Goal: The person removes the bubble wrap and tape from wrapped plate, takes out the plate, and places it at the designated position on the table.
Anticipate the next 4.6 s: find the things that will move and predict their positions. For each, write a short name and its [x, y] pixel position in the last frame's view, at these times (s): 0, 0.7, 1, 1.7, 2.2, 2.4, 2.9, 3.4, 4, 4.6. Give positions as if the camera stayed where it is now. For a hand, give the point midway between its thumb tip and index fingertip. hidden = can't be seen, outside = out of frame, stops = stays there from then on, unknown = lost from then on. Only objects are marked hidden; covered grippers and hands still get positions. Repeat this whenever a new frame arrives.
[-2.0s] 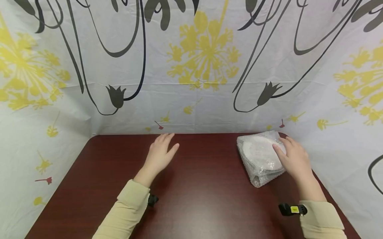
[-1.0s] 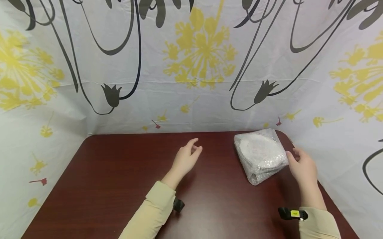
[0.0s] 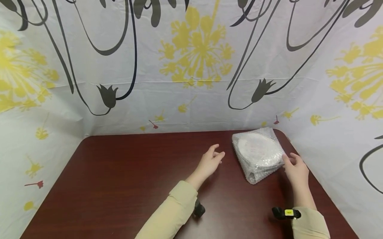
white plate with red characters: [259, 148] [259, 148] [259, 148] [259, 149] [259, 148] [259, 148] [260, 146] [257, 146] [251, 148] [242, 151]
clear bubble wrap sheet: [259, 149] [259, 149] [259, 149] [259, 150] [259, 150] [259, 150] [260, 147] [257, 147] [251, 149] [242, 152]
left hand: [225, 147] [232, 149] [235, 150] [240, 150] [241, 150] [242, 150] [243, 149] [241, 148] [236, 148] [227, 152]
right hand: [293, 154] [292, 156] [291, 156] [289, 154] [285, 152] [285, 152] [289, 149] [287, 149] [281, 150] [271, 152]

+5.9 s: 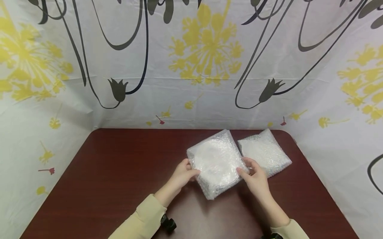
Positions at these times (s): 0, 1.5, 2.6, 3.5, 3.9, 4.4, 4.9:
white plate with red characters: [217, 164] [200, 171] stops
clear bubble wrap sheet: [217, 165] [200, 172] stops
left hand: [202, 169] [185, 176] [181, 174] [193, 165] [204, 167] [207, 169] [207, 171]
right hand: [243, 163] [224, 172] stops

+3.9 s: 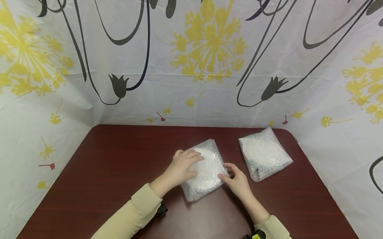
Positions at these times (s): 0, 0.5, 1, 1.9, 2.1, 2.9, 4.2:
left hand: [204, 165] [207, 167] [207, 169] [209, 169] [208, 167] [202, 151] [174, 141]

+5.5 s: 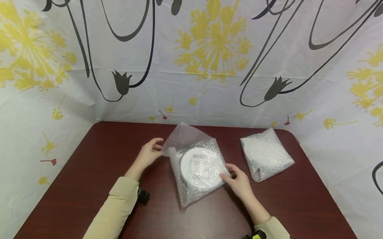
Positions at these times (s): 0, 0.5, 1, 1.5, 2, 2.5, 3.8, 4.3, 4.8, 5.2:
clear bubble wrap sheet: [198, 167] [198, 167] [197, 168] [196, 171] [198, 174] [199, 175] [202, 176] stops
left hand: [166, 146] [166, 151] [164, 148] [164, 157] [161, 164] [160, 170] [169, 174] [179, 165] [182, 162] [184, 165]
right hand: [226, 170] [227, 171] [238, 170] [243, 173] [242, 184] [252, 187] [251, 194] [243, 202] stops

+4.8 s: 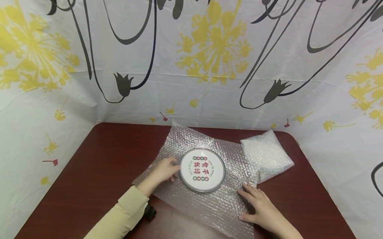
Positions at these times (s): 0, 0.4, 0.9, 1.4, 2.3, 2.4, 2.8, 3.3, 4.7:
white plate with red characters: [202, 170] [203, 170] [202, 169] [202, 167] [191, 159] [188, 157] [176, 151] [161, 148] [132, 149]
left hand: [182, 164] [184, 166] [184, 167] [185, 165] [172, 159] [170, 158] [159, 155] [145, 154] [120, 160]

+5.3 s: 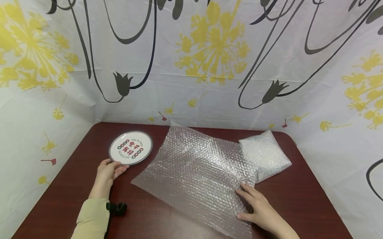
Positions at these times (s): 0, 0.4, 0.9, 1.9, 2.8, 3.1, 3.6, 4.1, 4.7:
left hand: [119, 160] [120, 160] [125, 162] [134, 165] [154, 154] [167, 150] [187, 147] [201, 146] [213, 144]
right hand: [239, 203] [239, 204] [239, 203] [239, 204] [245, 200] [253, 190] [275, 177] [286, 172] [293, 169]

